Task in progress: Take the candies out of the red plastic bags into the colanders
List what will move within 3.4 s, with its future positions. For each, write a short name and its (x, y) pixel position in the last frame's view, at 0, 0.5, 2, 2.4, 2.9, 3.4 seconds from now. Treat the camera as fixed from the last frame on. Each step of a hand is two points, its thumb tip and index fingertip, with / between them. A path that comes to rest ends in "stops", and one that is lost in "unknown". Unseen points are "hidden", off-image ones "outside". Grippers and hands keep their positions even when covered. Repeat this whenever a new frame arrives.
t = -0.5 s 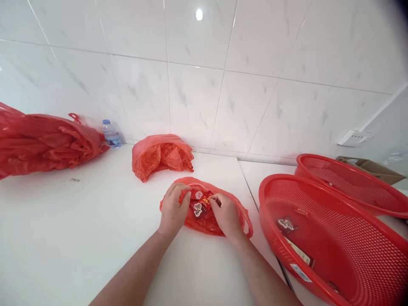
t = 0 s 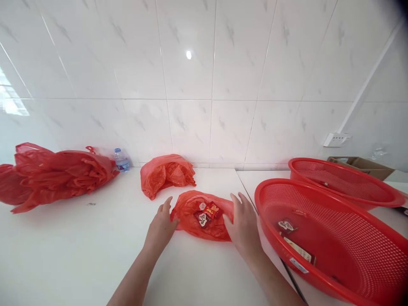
red plastic bag with candies: (203, 216) (200, 220) (209, 211) (214, 223) (214, 232) (213, 234)
red and gold wrapped candy: (212, 209) (204, 220) hidden hidden hidden hidden
left hand: (176, 217)/(172, 199) (163, 177)/(157, 164) (206, 202)/(202, 179) (206, 208)/(208, 208) (208, 226)/(215, 217) (200, 220)/(203, 223)
right hand: (229, 214)/(231, 197) (249, 201)/(254, 210) (207, 201)/(202, 212) (217, 209)/(212, 206) (216, 208)/(210, 211) (218, 225)/(202, 224)

